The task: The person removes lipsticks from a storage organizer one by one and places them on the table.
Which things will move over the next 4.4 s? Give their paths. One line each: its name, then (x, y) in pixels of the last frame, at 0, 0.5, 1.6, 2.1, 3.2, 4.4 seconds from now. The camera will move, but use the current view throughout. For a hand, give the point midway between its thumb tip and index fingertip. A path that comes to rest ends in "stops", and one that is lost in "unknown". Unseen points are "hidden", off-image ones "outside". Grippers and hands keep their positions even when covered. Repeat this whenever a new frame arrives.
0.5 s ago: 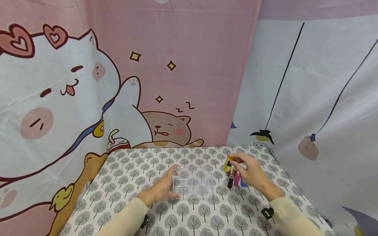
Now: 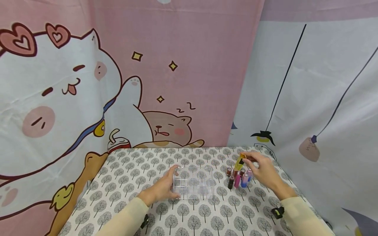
yellow and black lipstick: (240, 162) (251, 161) (260, 174) (256, 179) (253, 181) (252, 180)
right hand: (247, 158) (257, 157) (265, 174) (261, 178) (257, 178) (257, 167)

